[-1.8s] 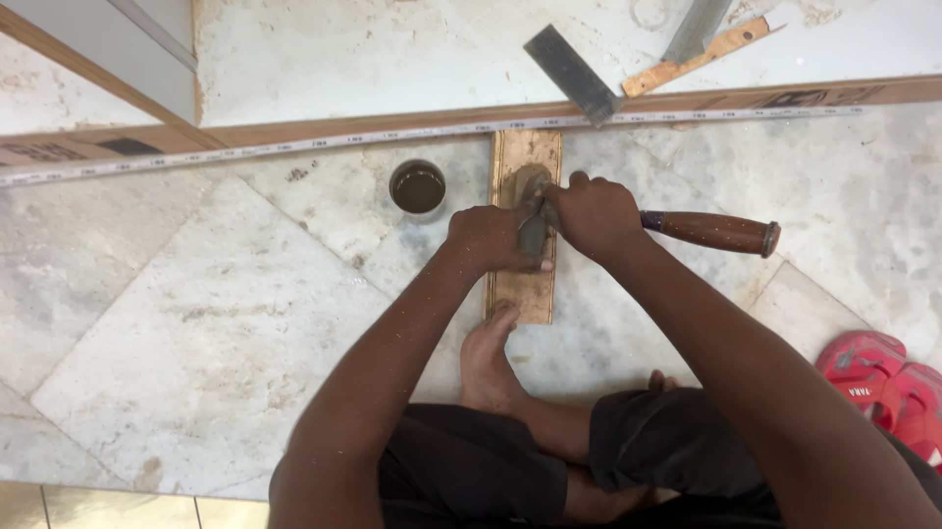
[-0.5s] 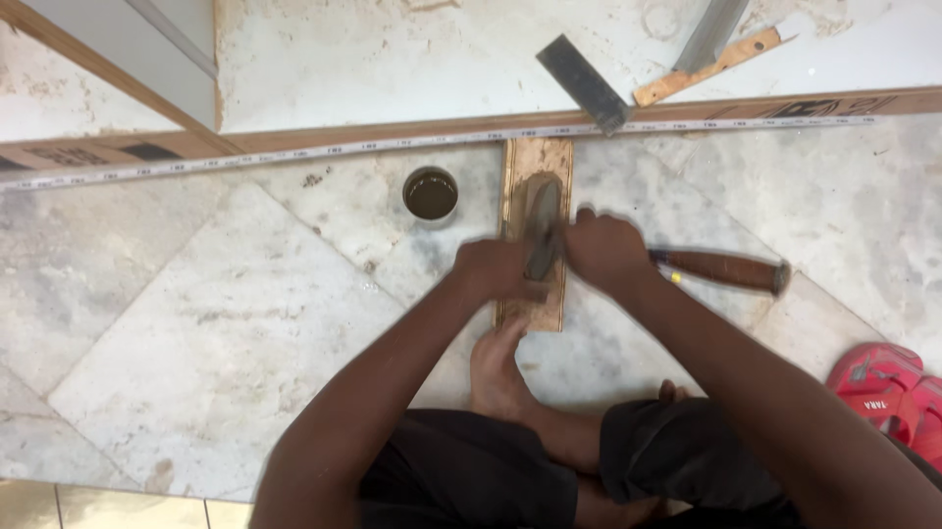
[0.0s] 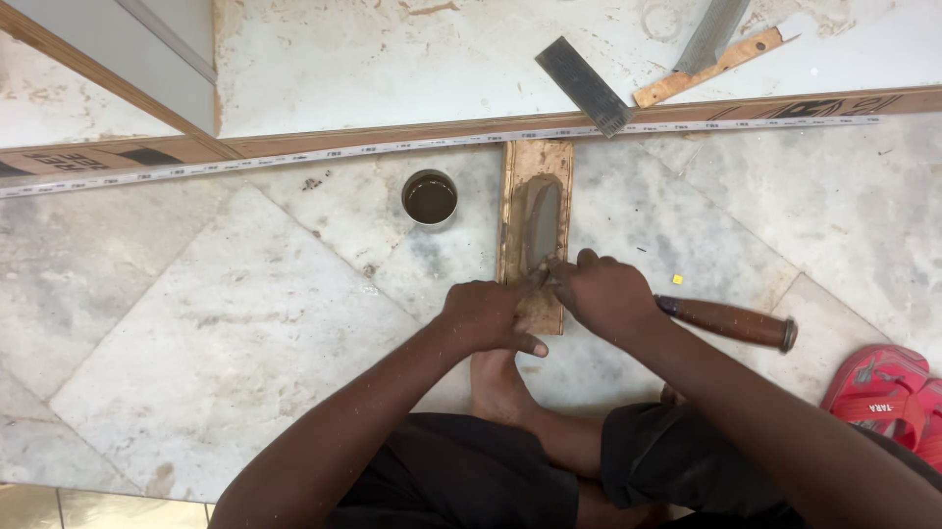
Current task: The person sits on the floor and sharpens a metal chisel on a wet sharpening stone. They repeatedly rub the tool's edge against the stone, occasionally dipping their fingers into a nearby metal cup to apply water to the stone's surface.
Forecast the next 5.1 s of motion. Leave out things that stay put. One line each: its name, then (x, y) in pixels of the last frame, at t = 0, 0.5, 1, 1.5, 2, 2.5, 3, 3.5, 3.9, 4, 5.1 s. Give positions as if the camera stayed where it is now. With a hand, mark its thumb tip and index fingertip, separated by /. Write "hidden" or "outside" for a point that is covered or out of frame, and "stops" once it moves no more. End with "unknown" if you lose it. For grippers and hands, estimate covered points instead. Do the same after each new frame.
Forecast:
metal chisel with wooden handle: (665, 306) (639, 192) (554, 180) (557, 196) (607, 219) (701, 258) (671, 279) (681, 256) (681, 272) (678, 244) (679, 285)
small metal cup: (430, 198) (430, 198) (444, 183) (452, 188) stops
left hand: (536, 346)/(542, 267) (485, 210)/(423, 148) (424, 195)/(415, 174) (441, 200)/(434, 178) (429, 196)/(412, 175) (461, 191)/(448, 165) (519, 233)/(513, 222) (568, 297)/(558, 242) (567, 307)/(558, 252) (566, 287)/(555, 238) (565, 310)/(561, 257)
right hand: (561, 287)/(557, 264) (529, 178)/(518, 141) (458, 208)/(454, 182) (463, 210)/(462, 190) (529, 205)/(526, 165) (599, 234)/(587, 205) (586, 249)/(587, 214) (572, 255)/(567, 229) (581, 252)/(576, 234) (576, 234)/(576, 218) (578, 266)/(587, 259)

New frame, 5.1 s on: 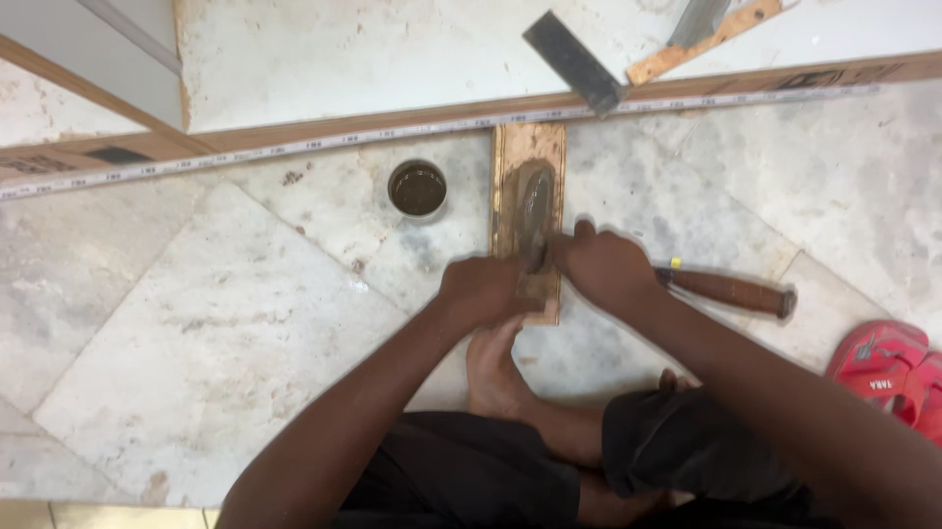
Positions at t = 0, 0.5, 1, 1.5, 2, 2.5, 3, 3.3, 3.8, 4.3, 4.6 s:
metal chisel with wooden handle: (664, 276) (667, 239) (673, 231) (670, 289) (667, 286) (663, 238) (670, 225) (667, 240) (670, 232) (677, 282) (676, 220)
left hand: (546, 307)/(540, 250) (555, 291)/(543, 224) (553, 281)/(542, 209) (549, 330)/(541, 255) (549, 323)/(539, 254) (550, 277)/(537, 212) (562, 280)/(540, 220) (554, 281)/(539, 207) (560, 283)/(545, 211) (554, 313)/(539, 251) (567, 267)/(549, 187)
right hand: (559, 258)/(568, 250) (562, 236)/(569, 226) (566, 233)/(569, 225) (564, 269)/(559, 249) (567, 264)/(565, 254) (560, 223)/(561, 205) (564, 222)/(565, 206) (564, 224)/(565, 209) (567, 224)/(569, 210) (569, 259)/(569, 247) (570, 206)/(572, 195)

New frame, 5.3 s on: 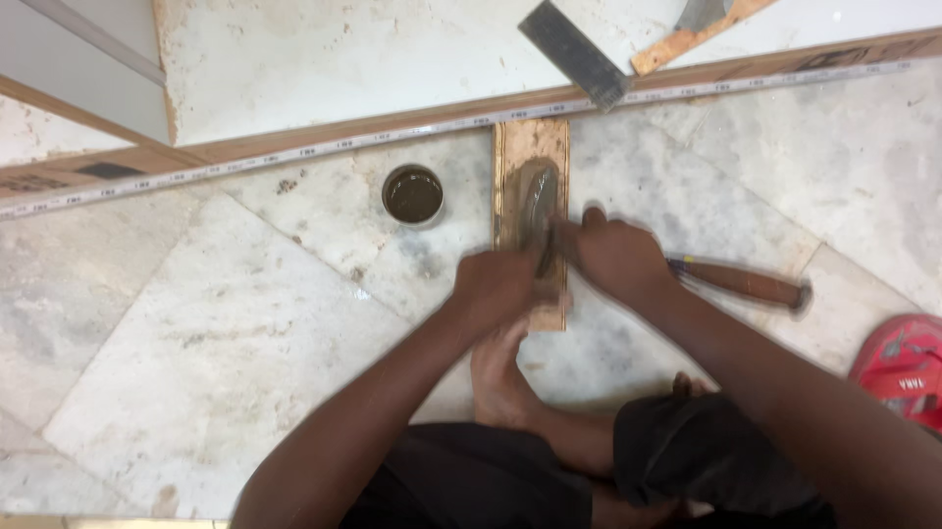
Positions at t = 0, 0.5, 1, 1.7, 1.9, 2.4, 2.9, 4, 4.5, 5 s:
metal chisel with wooden handle: (674, 269) (674, 216) (678, 196) (676, 286) (671, 220) (677, 224) (679, 266) (680, 218) (680, 211) (684, 256)
left hand: (564, 310)/(543, 227) (557, 258)/(537, 192) (571, 251)/(543, 178) (549, 330)/(542, 242) (563, 263)/(544, 192) (552, 273)/(537, 211) (538, 317)/(537, 241) (565, 263)/(542, 184) (565, 257)/(543, 177) (546, 294)/(536, 229)
right hand: (569, 241)/(561, 220) (563, 206)/(561, 190) (566, 195)/(564, 176) (563, 267)/(568, 253) (559, 206)/(560, 189) (562, 216)/(561, 199) (565, 248)/(567, 239) (567, 206)/(565, 187) (564, 202)/(564, 183) (565, 235)/(568, 226)

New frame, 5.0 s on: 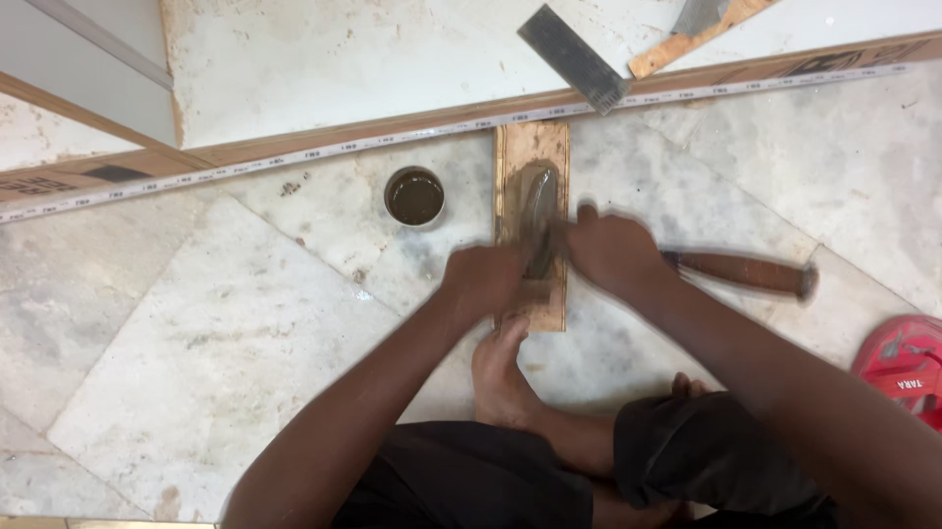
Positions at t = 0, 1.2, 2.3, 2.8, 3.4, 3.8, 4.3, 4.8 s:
metal chisel with wooden handle: (676, 260) (669, 218) (644, 310) (620, 267) (475, 130) (464, 139) (624, 196) (701, 254)
left hand: (544, 298)/(534, 237) (563, 275)/(540, 212) (602, 273)/(599, 261) (496, 209)/(480, 181) (283, 148)/(281, 130) (303, 146)/(305, 131) (366, 150)/(365, 132) (477, 168)/(466, 153)
right hand: (562, 242)/(565, 233) (564, 221)/(564, 211) (667, 232)/(604, 251) (588, 209)/(579, 222) (402, 195)/(406, 173) (369, 188)/(388, 179) (514, 210)/(518, 165) (588, 223)/(585, 187)

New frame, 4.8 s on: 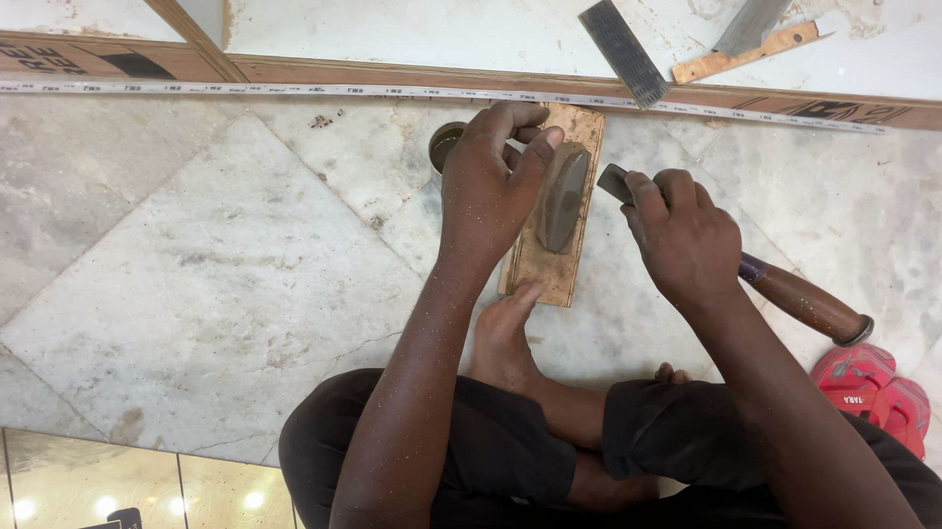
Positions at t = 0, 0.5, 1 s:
metal chisel with wooden handle: (737, 262) (689, 276) (666, 286)
left hand: (557, 132)/(541, 115) (580, 154)/(561, 135) (644, 243)/(632, 225)
right hand: (627, 214)/(635, 178) (606, 222)/(624, 185) (699, 232)/(643, 227)

